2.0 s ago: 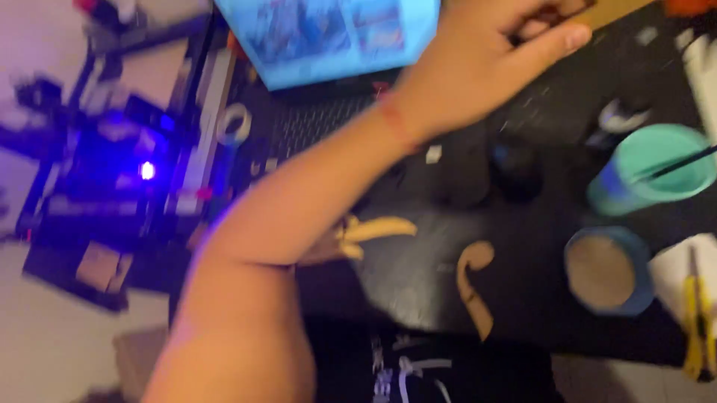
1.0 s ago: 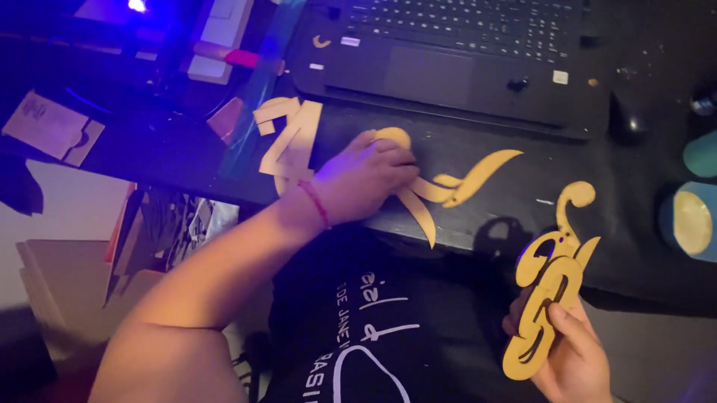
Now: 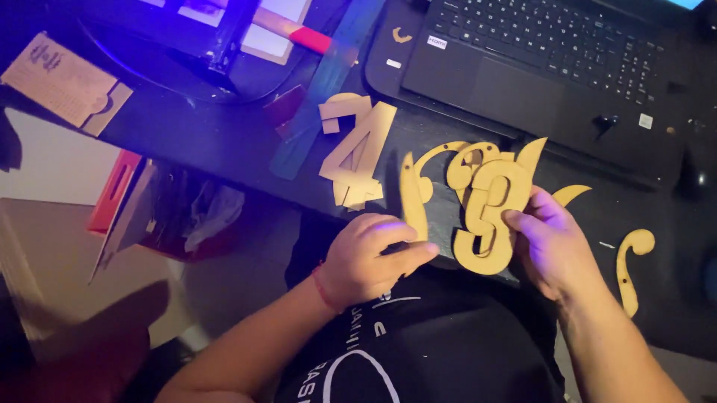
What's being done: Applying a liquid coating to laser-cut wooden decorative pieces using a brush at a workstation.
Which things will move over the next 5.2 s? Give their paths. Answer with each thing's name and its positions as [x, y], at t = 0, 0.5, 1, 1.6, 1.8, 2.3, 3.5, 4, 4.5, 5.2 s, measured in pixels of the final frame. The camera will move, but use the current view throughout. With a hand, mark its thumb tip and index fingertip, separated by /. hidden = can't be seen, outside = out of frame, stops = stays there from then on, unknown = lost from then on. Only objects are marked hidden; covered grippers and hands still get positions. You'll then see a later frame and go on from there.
wooden scroll piece with round end: [625, 269] [625, 269] [625, 269] [625, 269] [625, 269] [625, 269] [638, 246] [552, 243] [459, 154] [563, 169]
stack of wooden number and letter cutouts: [493, 207] [450, 185] [444, 197] [484, 189] [477, 187] [486, 185] [448, 172] stops
tapered wooden strip with hole: [412, 201] [452, 191] [409, 205] [466, 172] [463, 163] [492, 192] [437, 180] stops
wavy wooden piece with side spur: [569, 195] [569, 195] [569, 195] [569, 195] [569, 195] [546, 210] [462, 166] stops
left hand: [422, 249]/[434, 250] [442, 247]/[457, 242] [413, 171]/[422, 152] [476, 168]/[470, 146] [447, 187]/[443, 164] [475, 219]/[481, 186] [461, 261]/[470, 262] [495, 303]/[505, 308] [453, 291]/[461, 294] [427, 161]/[440, 155]
right hand: [506, 217]/[500, 189] [455, 201]/[459, 163] [467, 251]/[479, 203] [452, 257]/[454, 231] [460, 270]/[453, 248] [513, 237]/[540, 208] [623, 267]/[641, 247] [580, 288]/[587, 272] [495, 205]/[505, 183] [574, 217]/[560, 215]

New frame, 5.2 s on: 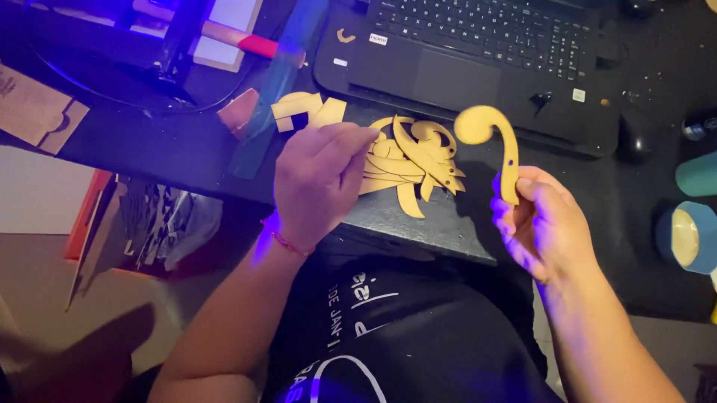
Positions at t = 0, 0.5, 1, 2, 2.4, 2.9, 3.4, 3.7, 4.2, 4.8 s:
wooden scroll piece with round end: [507, 146] [512, 137] [478, 170] [531, 241] [575, 232] [594, 203] [593, 206] [591, 209] [594, 210] [604, 210]
left hand: [365, 141]/[375, 133] [375, 156]/[358, 171] [428, 178]/[438, 144] [456, 202]/[493, 183] [557, 240]/[574, 230] [552, 214]/[559, 205] [552, 216]/[557, 210] [552, 219]/[558, 213] [553, 221]/[559, 213] [550, 230]/[575, 207]
right hand: [517, 186]/[504, 185] [516, 186]/[507, 172] [535, 199]/[510, 188] [593, 253]/[596, 249] [551, 280]/[564, 278] outside outside outside outside outside

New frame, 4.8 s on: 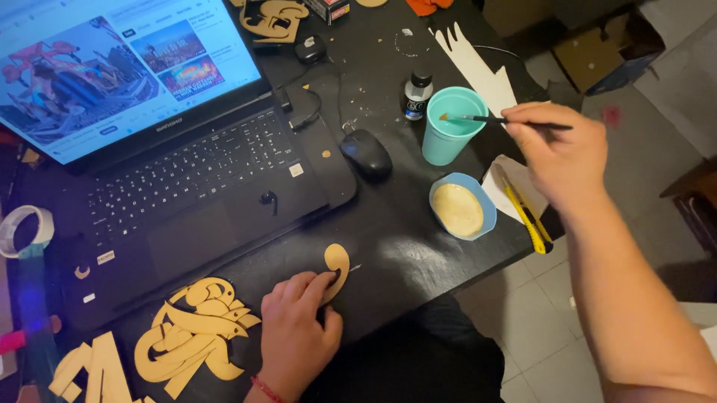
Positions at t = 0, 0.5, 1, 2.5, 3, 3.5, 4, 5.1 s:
black-handled paintbrush: [504, 121] [502, 130] [494, 139] [484, 142] [503, 126] [511, 114] [514, 108] [515, 123]
left hand: [327, 311]/[334, 275] [486, 142]/[449, 72] [478, 133]/[444, 80] [475, 133]/[444, 79] [475, 134]/[443, 79] [475, 132]/[445, 82] [478, 133]/[446, 82] [468, 138]/[448, 86]
right hand: [510, 121]/[510, 117] [499, 132]/[508, 134] [494, 133]/[506, 144] [478, 128]/[493, 158] [500, 125]/[502, 120] [500, 105]/[505, 101] [513, 101]/[513, 103] [508, 125]/[504, 125]

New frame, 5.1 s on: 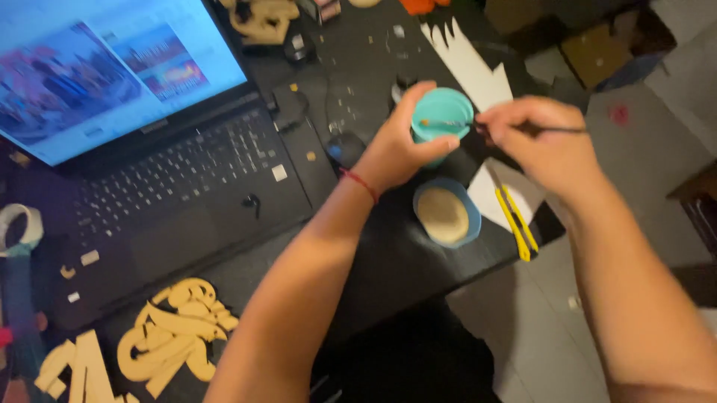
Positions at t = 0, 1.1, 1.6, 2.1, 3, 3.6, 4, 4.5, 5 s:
black-handled paintbrush: [502, 127] [506, 113] [493, 114] [602, 192] [604, 156] [574, 171] [580, 177] [587, 174] [591, 172]
small blue bowl: [446, 213] [446, 213] [446, 213] [446, 213] [446, 213] [446, 213] [446, 213] [446, 213] [380, 226]
left hand: [452, 141]/[434, 86] [450, 139]/[435, 86] [457, 137]/[432, 82] [453, 141]/[435, 83] [453, 140]/[435, 84] [454, 141]/[434, 84] [454, 141]/[430, 80] [416, 185]/[407, 185] [345, 224]/[342, 235]
right hand: [493, 129]/[489, 129] [497, 111]/[493, 109] [485, 107]/[488, 108] [603, 181]/[602, 192] [596, 148]/[601, 159] [559, 168]/[571, 178] [564, 175]/[572, 182] [570, 170]/[577, 177] [576, 167]/[583, 177]

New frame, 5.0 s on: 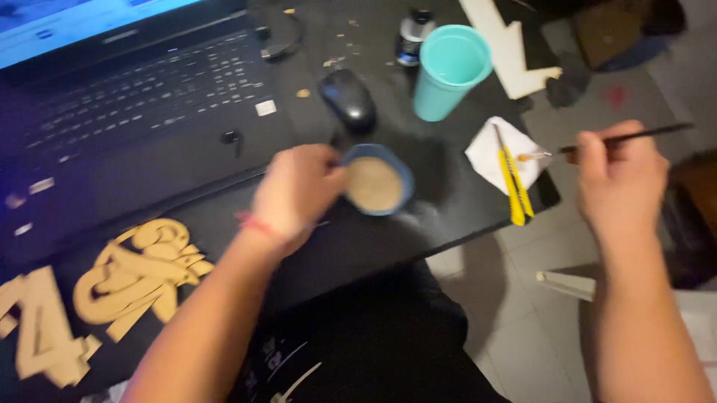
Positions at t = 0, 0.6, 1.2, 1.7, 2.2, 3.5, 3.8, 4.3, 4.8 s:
black-handled paintbrush: [605, 141] [609, 148] [610, 142] [585, 197] [535, 232] [548, 225] [546, 228] [538, 233] [552, 144]
small blue bowl: [375, 180] [355, 181] stops
yellow utility knife: [513, 179] [512, 161] [395, 163] [398, 171] stops
white paper napkin: [505, 156] [505, 156] [505, 156] [511, 156] [523, 159] [520, 158] [518, 159] stops
left hand: [338, 174]/[334, 187] [533, 257]/[548, 218] [460, 218]/[446, 189] [474, 170]/[474, 167] [489, 165]/[511, 148] [485, 183]/[494, 173] [486, 184]/[492, 179] [475, 180]/[487, 177] [474, 180]/[496, 158]
right hand: [589, 135]/[595, 146] [596, 138]/[600, 150] [597, 135]/[600, 146] [583, 188]/[571, 192] [528, 228]/[519, 219] [544, 225]/[539, 218] [534, 223]/[530, 216] [533, 227]/[524, 222] [533, 150]/[540, 174]

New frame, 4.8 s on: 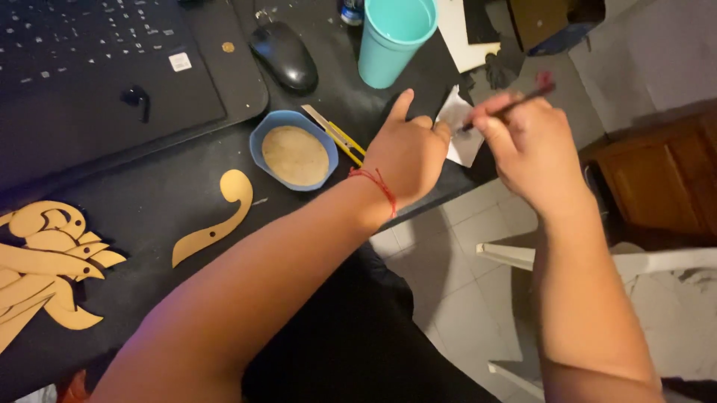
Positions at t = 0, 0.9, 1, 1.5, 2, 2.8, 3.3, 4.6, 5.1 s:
black-handled paintbrush: [499, 111] [481, 202] [484, 197] [519, 174] [550, 218] outside outside outside outside
left hand: [423, 150]/[444, 128] [440, 123]/[434, 126] [434, 118]/[432, 127] [422, 126]/[428, 144] [484, 189]/[477, 215] outside/[468, 387] outside [424, 393]/outside [389, 399]/outside
right hand: [480, 117]/[486, 143] [474, 202]/[472, 196] [477, 201]/[474, 195] [528, 179]/[521, 172] [579, 231]/[567, 218] [581, 386]/[501, 379] outside outside outside

